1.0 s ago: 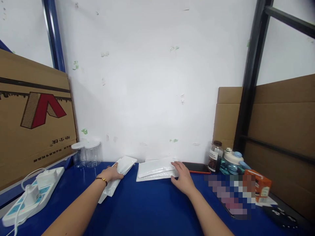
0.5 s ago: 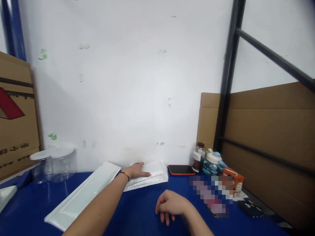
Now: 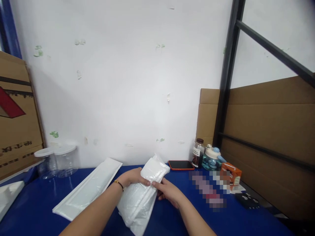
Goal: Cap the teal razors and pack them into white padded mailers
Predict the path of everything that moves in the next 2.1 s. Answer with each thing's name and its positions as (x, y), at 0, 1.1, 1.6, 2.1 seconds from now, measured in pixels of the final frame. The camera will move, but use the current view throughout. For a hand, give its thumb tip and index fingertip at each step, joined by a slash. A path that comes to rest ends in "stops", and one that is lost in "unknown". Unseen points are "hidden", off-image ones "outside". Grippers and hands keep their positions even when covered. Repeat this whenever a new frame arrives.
bunch of white padded mailers: (142, 195) (117, 190) (97, 196) (110, 202)
white padded mailer: (137, 197) (142, 168) stops
left hand: (149, 185)/(150, 175) (146, 189)/(142, 170) (145, 187)/(139, 168) (143, 183)/(140, 172)
right hand: (153, 182)/(153, 179) (154, 183)/(158, 165) (152, 184)/(159, 163) (153, 179)/(160, 166)

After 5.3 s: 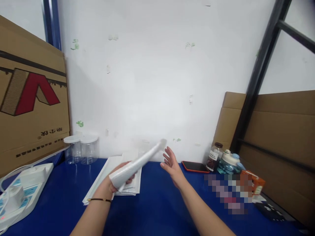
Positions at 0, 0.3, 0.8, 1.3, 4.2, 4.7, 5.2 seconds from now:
white padded mailer: hidden (164, 170) (173, 158) (174, 162) (135, 155) (139, 158) (151, 157)
bunch of teal razors: hidden hidden hidden hidden (184, 185) (189, 186) (198, 184)
right hand: (162, 162)/(166, 149) (186, 163)/(183, 167) (184, 167)/(178, 169) unknown

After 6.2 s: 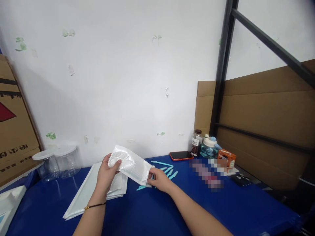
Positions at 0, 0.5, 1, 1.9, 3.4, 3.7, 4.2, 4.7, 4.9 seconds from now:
white padded mailer: (131, 165) (113, 158) (104, 171) (103, 174) stops
bunch of teal razors: (163, 173) (150, 181) (155, 178) (154, 185) (153, 194) stops
teal razor: hidden hidden hidden hidden (152, 185) (152, 185) (146, 177) (148, 176) (150, 176)
left hand: (122, 159)/(116, 154) (96, 158)/(90, 153) (86, 186)/(93, 178) (153, 192)/(151, 180) (144, 174)/(145, 176) (148, 176)/(151, 174) (144, 174)/(145, 176) (142, 178)/(146, 175) (143, 175)/(147, 172)
right hand: (148, 183)/(149, 180) (155, 174)/(154, 175) (172, 169)/(165, 164) (165, 181)/(155, 176) (175, 171)/(174, 172) (163, 183)/(164, 179) (172, 172)/(173, 171) (162, 181)/(161, 180) (165, 181)/(165, 181)

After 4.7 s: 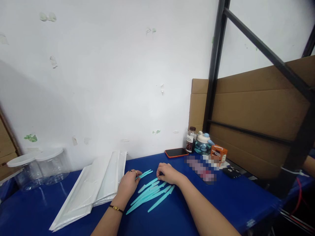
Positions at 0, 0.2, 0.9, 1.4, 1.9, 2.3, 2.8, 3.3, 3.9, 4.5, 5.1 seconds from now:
teal razor: (149, 184) (149, 183) (148, 163) (152, 171) (148, 175) (148, 175) (148, 175) hidden hidden hidden hidden
teal razor: hidden hidden hidden hidden (144, 194) (149, 182) (144, 180) (149, 180) hidden hidden hidden
teal razor: hidden hidden hidden hidden hidden (141, 198) (141, 198) (141, 198) (144, 196) (146, 184) hidden
teal razor: hidden hidden hidden hidden hidden (146, 211) (146, 211) (146, 211) (146, 211) (146, 211) (145, 185)
left hand: (138, 178)/(142, 175) (139, 176)/(143, 172) (149, 167)/(151, 167) (149, 176)/(149, 178) (146, 182)/(145, 182) (145, 183)/(145, 185) (141, 181)/(141, 183) (147, 183)/(148, 187) (145, 192)/(143, 189) (142, 184)/(141, 183) (140, 185)/(140, 187)
right hand: (159, 180)/(158, 179) (162, 179)/(161, 179) (148, 170)/(151, 170) (167, 152)/(162, 153) (160, 175)/(160, 174) (159, 178)/(160, 179) (163, 171)/(164, 174) (161, 184)/(162, 181) (157, 185)/(158, 183) (163, 179)/(164, 175) (166, 176)/(168, 175)

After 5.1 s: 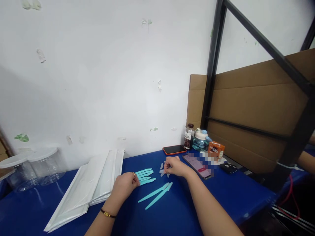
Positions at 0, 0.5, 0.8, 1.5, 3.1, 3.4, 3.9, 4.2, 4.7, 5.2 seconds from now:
teal razor: (153, 193) (153, 191) (141, 186) (148, 188) hidden hidden hidden hidden hidden hidden
teal razor: (159, 196) (159, 196) (159, 196) (155, 193) (142, 196) (142, 196) (142, 196) (142, 196) (142, 196) (145, 192)
left hand: (138, 183)/(137, 185) (150, 194)/(148, 194) (134, 186)/(134, 186) (145, 197)/(145, 198) unknown
right hand: (164, 173)/(166, 172) (161, 190)/(163, 186) (166, 178)/(166, 174) (169, 191)/(168, 187) unknown

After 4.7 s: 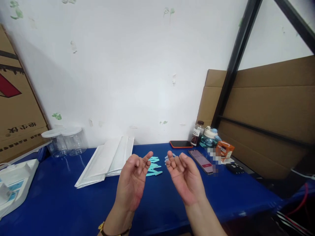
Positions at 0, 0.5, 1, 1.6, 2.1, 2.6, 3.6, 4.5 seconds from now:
teal razor: (152, 174) (151, 174) (155, 176) (155, 185) stops
teal razor: hidden hidden (153, 170) (152, 170) (152, 170) (152, 167) (154, 176) (153, 180)
teal razor: hidden hidden hidden hidden hidden hidden (153, 170) (157, 176)
clear razor cap: hidden (173, 164) (166, 173) (168, 183) stops
clear razor cap: hidden hidden hidden (173, 161) (173, 163) (170, 172) (162, 175) (162, 175)
clear razor cap: hidden hidden hidden hidden hidden hidden (172, 158) (165, 175)
left hand: (138, 156)/(139, 166) (148, 175)/(148, 173) (149, 175)/(148, 181) (149, 173)/(151, 172) (148, 171)/(148, 173) (149, 170)/(151, 169) (152, 176)/(151, 171) (153, 171)/(151, 171)
right hand: (182, 154)/(186, 167) (175, 163)/(174, 164) (172, 173)/(169, 176) (176, 163)/(173, 164) (176, 164)/(176, 164) (172, 175)/(172, 174) (175, 160)/(171, 160) (168, 166)/(165, 166)

